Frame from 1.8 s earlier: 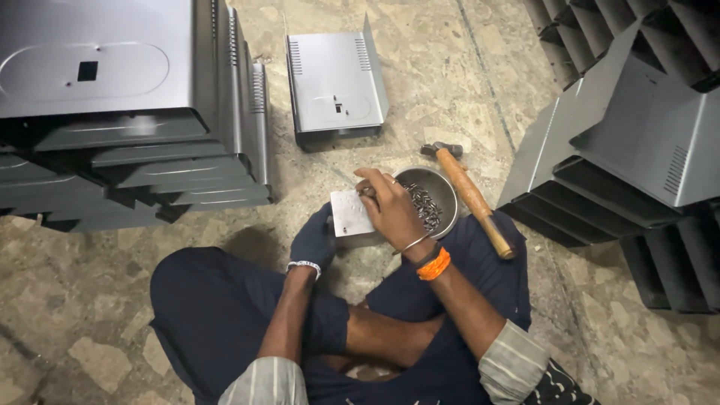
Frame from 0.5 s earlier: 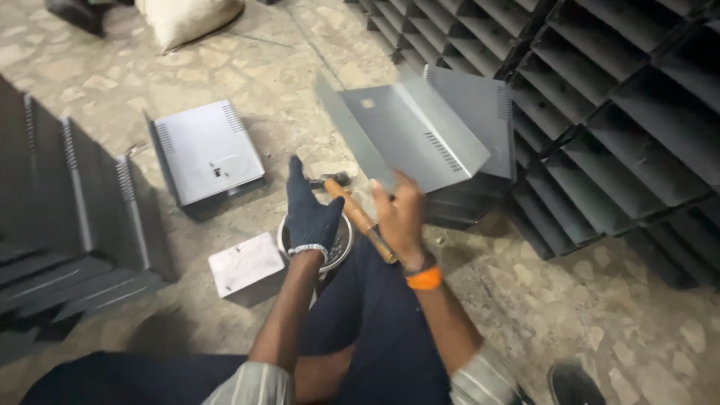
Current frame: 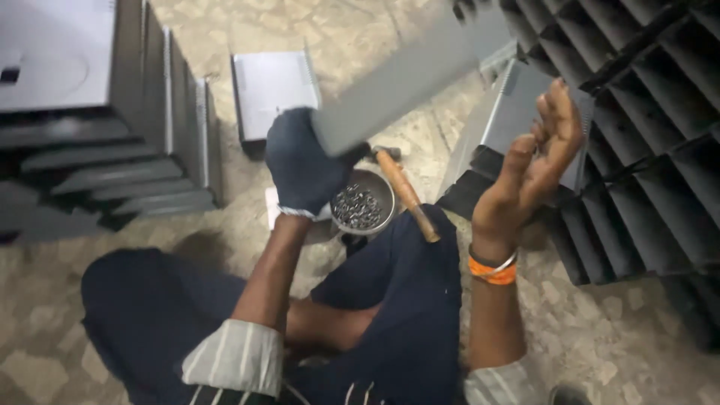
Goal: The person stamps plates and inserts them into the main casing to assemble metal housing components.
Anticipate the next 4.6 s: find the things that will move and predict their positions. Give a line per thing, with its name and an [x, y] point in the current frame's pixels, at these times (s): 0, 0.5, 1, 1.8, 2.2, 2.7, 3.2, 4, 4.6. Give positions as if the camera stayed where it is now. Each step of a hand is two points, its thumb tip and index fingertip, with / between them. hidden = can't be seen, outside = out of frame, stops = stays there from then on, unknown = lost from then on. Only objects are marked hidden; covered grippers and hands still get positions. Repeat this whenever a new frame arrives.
gray vented metal casing: [407, 77] [266, 134] [269, 167] [271, 170] [275, 175] stops
left hand: [364, 147]/[319, 118] [240, 183]/[242, 169] [241, 215]/[242, 192] [244, 219]/[243, 194] [248, 217]/[246, 198] [251, 213]/[245, 194] stops
right hand: [497, 139]/[521, 100] [333, 201]/[345, 173] [329, 231]/[341, 202] [331, 232]/[342, 205] [335, 231]/[344, 205] [337, 227]/[346, 200] [337, 227]/[344, 200] [338, 225]/[345, 200] [344, 223]/[347, 201]

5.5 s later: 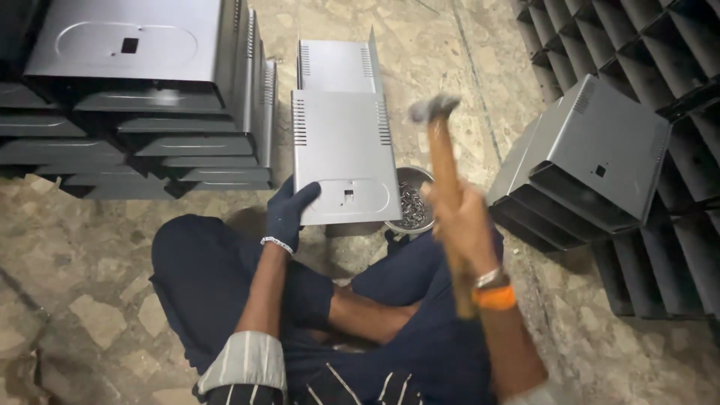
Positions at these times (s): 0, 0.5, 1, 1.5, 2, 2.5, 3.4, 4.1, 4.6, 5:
gray vented metal casing: [344, 155] [346, 157] [350, 161] [342, 160] [343, 160] [343, 157] [349, 162] [376, 70] [341, 71] [340, 67]
wooden-handled hammer: [449, 197] [494, 154] [462, 167] [394, 226] [486, 158] [447, 165] [449, 177] [449, 182] stops
left hand: [315, 186]/[311, 172] [319, 188]/[315, 175] [321, 190]/[317, 177] [321, 189]/[316, 178] [320, 190]/[315, 178] [319, 187]/[314, 174] [319, 194]/[317, 185] [344, 92]/[327, 81] [318, 107]/[289, 88] [312, 150]/[300, 136]
right hand: [425, 190]/[434, 198] [423, 186]/[426, 187] [425, 189]/[431, 192] [372, 233]/[383, 227] [445, 168]/[444, 173] [405, 178]/[412, 174] [442, 180]/[449, 165] [407, 106]/[409, 99] [370, 107]/[374, 97] [398, 180]/[402, 177]

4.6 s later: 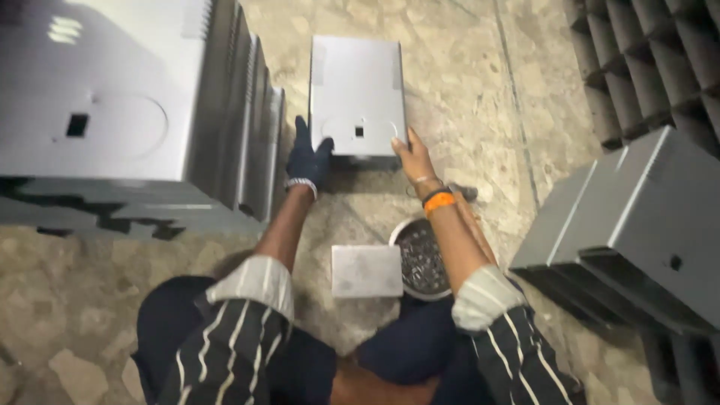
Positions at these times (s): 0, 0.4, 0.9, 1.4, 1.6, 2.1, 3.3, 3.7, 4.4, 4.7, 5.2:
small metal rivet: hidden hidden hidden hidden [417, 252] [369, 267] [350, 276] [350, 276] [347, 282] stops
small metal rivet: hidden hidden hidden hidden hidden hidden hidden hidden hidden [360, 277] [368, 253]
left hand: [329, 141]/[295, 115] [318, 198]/[305, 177] [321, 261]/[322, 235] [322, 266]/[324, 242] [321, 265]/[321, 240] [321, 261]/[318, 238] [324, 258]/[320, 237] stops
right hand: [391, 140]/[396, 125] [420, 229]/[424, 224] [418, 254]/[422, 247] [421, 249]/[422, 247] [418, 252]/[425, 252] [370, 269]/[369, 263] [383, 268]/[381, 256] [365, 282]/[361, 277] [346, 287]/[348, 283] [365, 274]/[369, 273] [369, 255]/[367, 235]

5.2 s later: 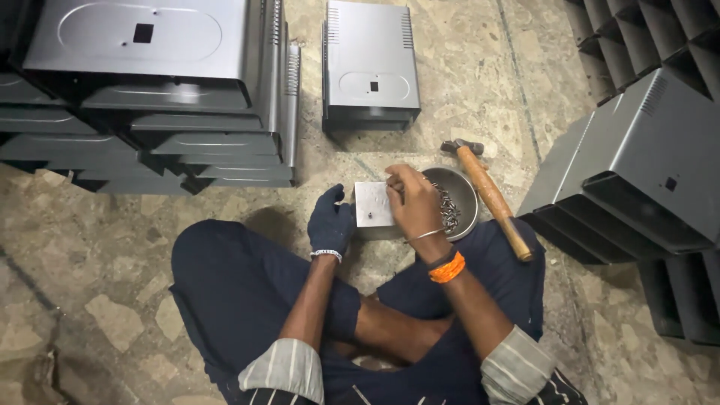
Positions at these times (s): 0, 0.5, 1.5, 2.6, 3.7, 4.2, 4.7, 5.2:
gray vented metal casing: [669, 153] [669, 153] [671, 151] [499, 103] [390, 151] [385, 155] stops
left hand: [343, 205]/[339, 187] [342, 202]/[339, 187] [564, 191]/[563, 172] [427, 152]/[432, 139] [343, 192]/[344, 170] [339, 198]/[339, 175] stops
right hand: [389, 190]/[388, 170] [390, 189]/[390, 164] [630, 192]/[609, 187] [529, 240]/[522, 213] [427, 219]/[443, 187] [423, 223]/[437, 192] [423, 224]/[438, 193] [428, 221]/[438, 194]

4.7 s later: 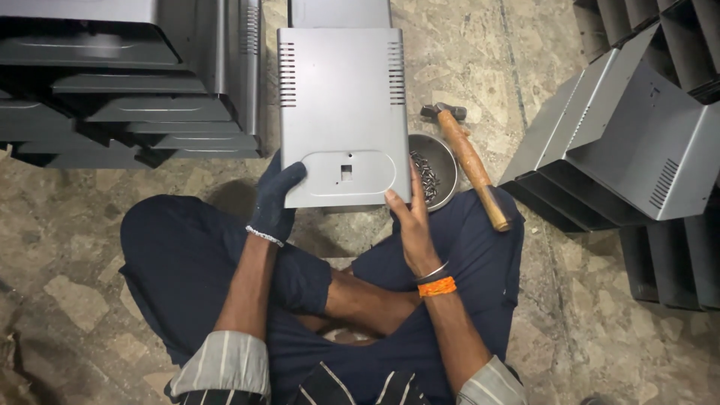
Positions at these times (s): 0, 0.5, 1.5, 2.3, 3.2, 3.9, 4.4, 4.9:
wooden-handled hammer: [472, 164] [472, 164] [472, 164] [472, 164] [472, 164] [466, 154] [488, 140] [408, 224]
right hand: [389, 194]/[408, 160] [395, 190]/[408, 162] [400, 191]/[411, 164] [399, 191]/[411, 162] [401, 189]/[414, 162] [449, 139]/[470, 125] [467, 124]/[474, 132] [387, 214]/[394, 219]

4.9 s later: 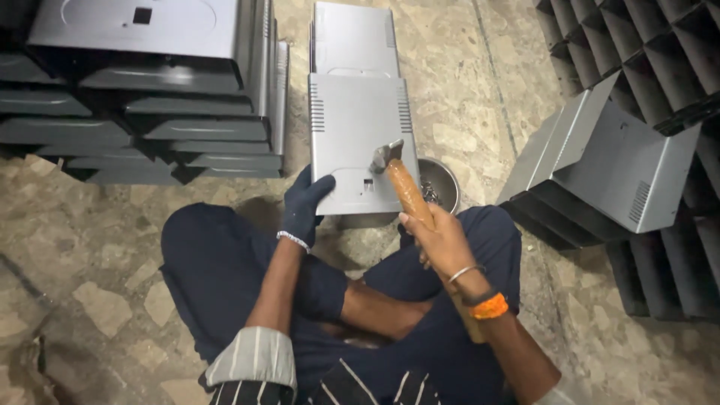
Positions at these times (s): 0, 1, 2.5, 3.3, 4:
gray vented metal casing: [362, 144] [360, 149] [359, 156] [363, 156] [371, 131]
wooden-handled hammer: [425, 225] [530, 152] [451, 188] [470, 178] [473, 183]
left hand: [328, 181]/[323, 163] [329, 182]/[327, 167] [331, 185]/[328, 169] [335, 188]/[329, 175] [343, 171]/[339, 153]
right hand: [403, 219]/[408, 225] [458, 168]/[457, 172] [428, 185]/[434, 187] [454, 180]/[457, 147] [431, 153]/[426, 148]

